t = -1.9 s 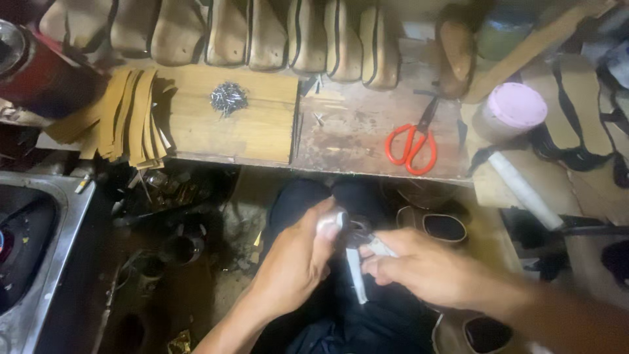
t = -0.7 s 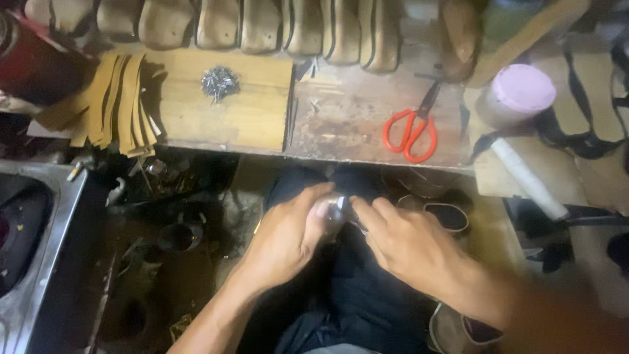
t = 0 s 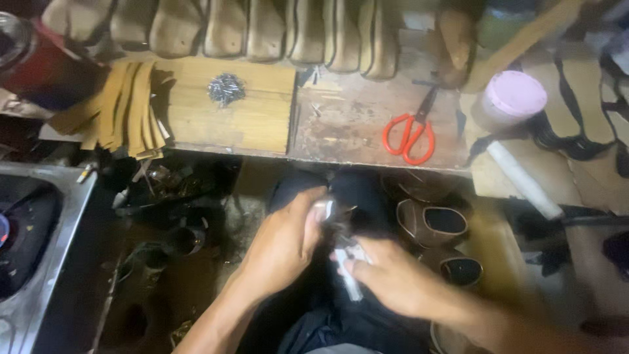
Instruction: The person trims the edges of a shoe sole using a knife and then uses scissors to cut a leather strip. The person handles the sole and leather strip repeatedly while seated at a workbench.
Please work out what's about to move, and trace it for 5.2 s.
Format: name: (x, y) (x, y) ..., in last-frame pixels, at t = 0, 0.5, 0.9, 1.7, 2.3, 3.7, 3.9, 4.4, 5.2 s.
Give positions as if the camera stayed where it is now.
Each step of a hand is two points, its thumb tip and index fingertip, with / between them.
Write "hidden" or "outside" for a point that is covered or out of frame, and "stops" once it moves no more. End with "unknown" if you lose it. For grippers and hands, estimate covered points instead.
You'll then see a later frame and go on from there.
pincers with white-wrapped handles: (346, 254) (363, 220) (350, 223) (350, 233) (346, 248) (333, 258) (331, 266) (324, 273) (327, 268)
left hand: (320, 211)/(321, 190) (338, 224)/(343, 181) (330, 207)/(331, 182) (327, 215)/(329, 189) (328, 225)/(328, 200) (324, 225)/(325, 203) (318, 233)/(323, 213) (313, 236)/(315, 217) (311, 232)/(311, 214)
right hand: (347, 264)/(348, 263) (383, 241)/(365, 204) (355, 234)/(348, 201) (359, 248)/(349, 217) (354, 263)/(344, 230) (334, 263)/(334, 234) (334, 274)/(332, 246) (324, 279)/(323, 257) (328, 274)/(332, 280)

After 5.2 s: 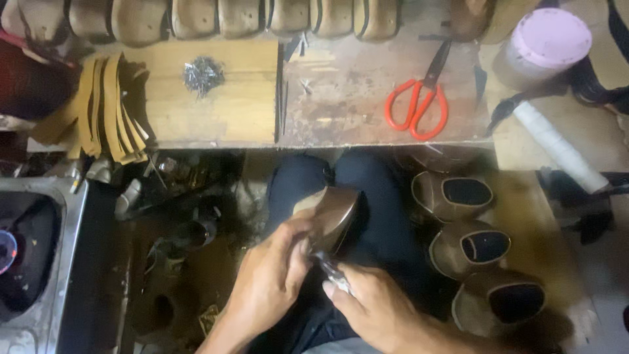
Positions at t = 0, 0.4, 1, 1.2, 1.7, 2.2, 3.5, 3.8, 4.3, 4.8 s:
brown leather shoe on a last: (326, 218) (328, 220) (323, 221) (318, 221) (306, 218) (330, 242) (338, 234) (337, 228) (336, 225) (334, 220)
pincers with white-wrapped handles: (334, 274) (351, 291) (340, 274) (374, 266) (322, 262) (350, 303) stops
hammer with white-wrapped handle: (553, 142) (553, 142) (553, 142) (553, 142) (553, 142) (555, 137) (534, 247) (406, 208) (475, 180) (507, 165)
left hand: (305, 245)/(304, 223) (309, 267)/(310, 239) (299, 248)/(305, 227) (291, 237)/(294, 216) (269, 219)/(276, 200) (326, 183)/(326, 183) (356, 165)/(358, 171) (333, 142)/(359, 167) (334, 141)/(358, 168) (323, 135)/(355, 165)
right hand: (332, 288)/(338, 292) (347, 300)/(351, 311) (338, 289)/(354, 294) (352, 271)/(346, 257) (308, 269)/(318, 264) (506, 129)/(526, 108) (497, 234)/(489, 206) (391, 220)/(395, 209) (439, 203)/(442, 171) (440, 169)/(429, 157)

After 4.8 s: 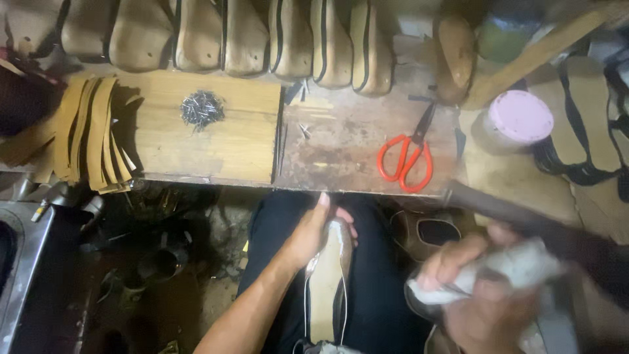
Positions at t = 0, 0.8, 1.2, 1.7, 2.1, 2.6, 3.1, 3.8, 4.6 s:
brown leather shoe on a last: (326, 280) (326, 280) (325, 283) (325, 287) (328, 299) (318, 332) (300, 331) (296, 327) (308, 338)
hammer with white-wrapped handle: (501, 267) (463, 288) (405, 275) (409, 274) (423, 295) (451, 353) (390, 344) (371, 338) outside
left hand: (321, 195)/(348, 223) (324, 197)/(347, 224) (327, 201)/(346, 220) (324, 203)/(343, 220) (317, 224)/(341, 243) (293, 270)/(322, 284) (259, 265)/(297, 290) (256, 265)/(292, 288) (289, 274)/(318, 299)
right hand: (442, 262)/(430, 244) (399, 303)/(389, 276) (389, 273)/(387, 265) (389, 280)/(389, 258) (406, 302)/(404, 277) (412, 339)/(399, 291) (377, 349)/(370, 303) (364, 336)/(364, 327) outside/(399, 327)

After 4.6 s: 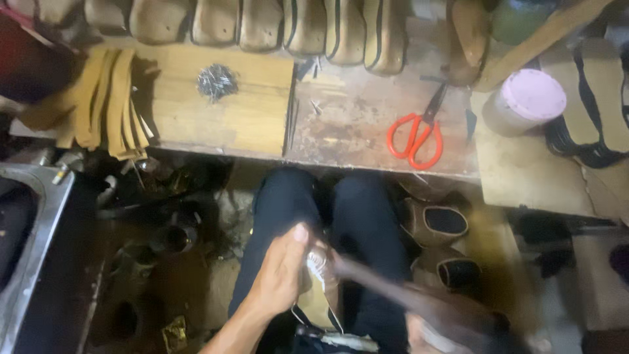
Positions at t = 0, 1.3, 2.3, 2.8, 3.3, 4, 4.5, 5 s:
brown leather shoe on a last: (318, 287) (324, 274) (321, 274) (319, 276) (346, 233) (363, 261) (378, 285) (373, 296)
hammer with white-wrapped handle: (442, 329) (549, 201) stops
left hand: (301, 226)/(329, 254) (307, 212)/(330, 235) (306, 210)/(328, 233) (296, 221)/(327, 233) (299, 151)/(337, 173) (334, 162)/(361, 176) (376, 304)/(379, 212) (385, 295)/(393, 228)
right hand: (415, 314)/(407, 282) (439, 270)/(435, 249) (416, 326)/(416, 295) (361, 339)/(363, 303) (401, 336)/(391, 310) (385, 313)/(408, 277) (374, 282)/(384, 222) (397, 269)/(396, 250)

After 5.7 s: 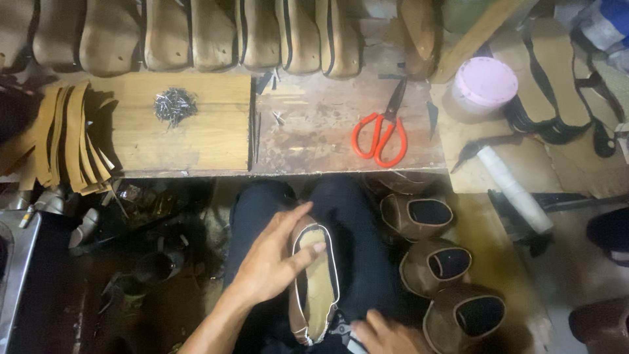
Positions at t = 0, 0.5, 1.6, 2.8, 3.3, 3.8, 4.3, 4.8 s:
brown leather shoe on a last: (313, 280) (320, 291) (312, 285) (282, 265) (289, 272) (330, 273) (303, 277) (307, 283)
pincers with white-wrapped handles: (352, 338) (377, 295) (370, 268) (207, 98) (346, 256) (387, 280) (347, 265) (357, 284)
left hand: (319, 249)/(307, 202) (324, 271)/(317, 216) (323, 269)/(318, 212) (288, 229)/(284, 197) (297, 247)/(287, 205) (341, 278)/(327, 226) (306, 264)/(296, 208) (308, 257)/(301, 216)
right hand: (359, 348)/(355, 326) (385, 323)/(381, 302) (363, 276)/(362, 283) (233, 110)/(234, 110) (336, 260)/(338, 267) (379, 288)/(378, 296) (336, 268)/(335, 271) (357, 288)/(343, 282)

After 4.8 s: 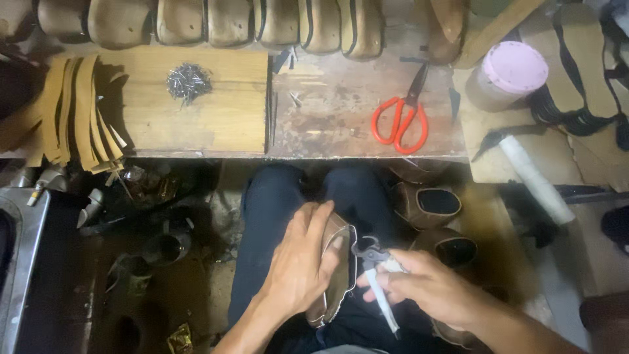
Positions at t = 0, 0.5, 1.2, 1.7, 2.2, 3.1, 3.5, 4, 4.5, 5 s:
brown leather shoe on a last: (334, 270) (346, 274) (340, 280) (330, 280) (334, 279) (348, 287) (342, 281) (355, 284) (357, 281) (341, 277)
pincers with white-wrapped handles: (380, 272) (399, 268) (365, 291) (371, 306) (365, 313) (395, 295) (396, 287) (418, 298) (417, 301) (399, 289)
left hand: (335, 244)/(328, 202) (347, 266)/(343, 217) (339, 256)/(338, 219) (319, 253)/(321, 220) (326, 260)/(330, 225) (356, 239)/(359, 243) (347, 230)/(356, 236) (355, 282)/(352, 225) (366, 286)/(361, 249) (340, 262)/(343, 237)
right hand: (383, 276)/(366, 270) (393, 265)/(389, 280) (356, 290)/(348, 282) (369, 314)/(349, 306) (365, 329)/(347, 313) (407, 311)/(376, 284) (385, 292)/(386, 300) (407, 307)/(400, 307) (400, 299)/(399, 306) (386, 292)/(382, 289)

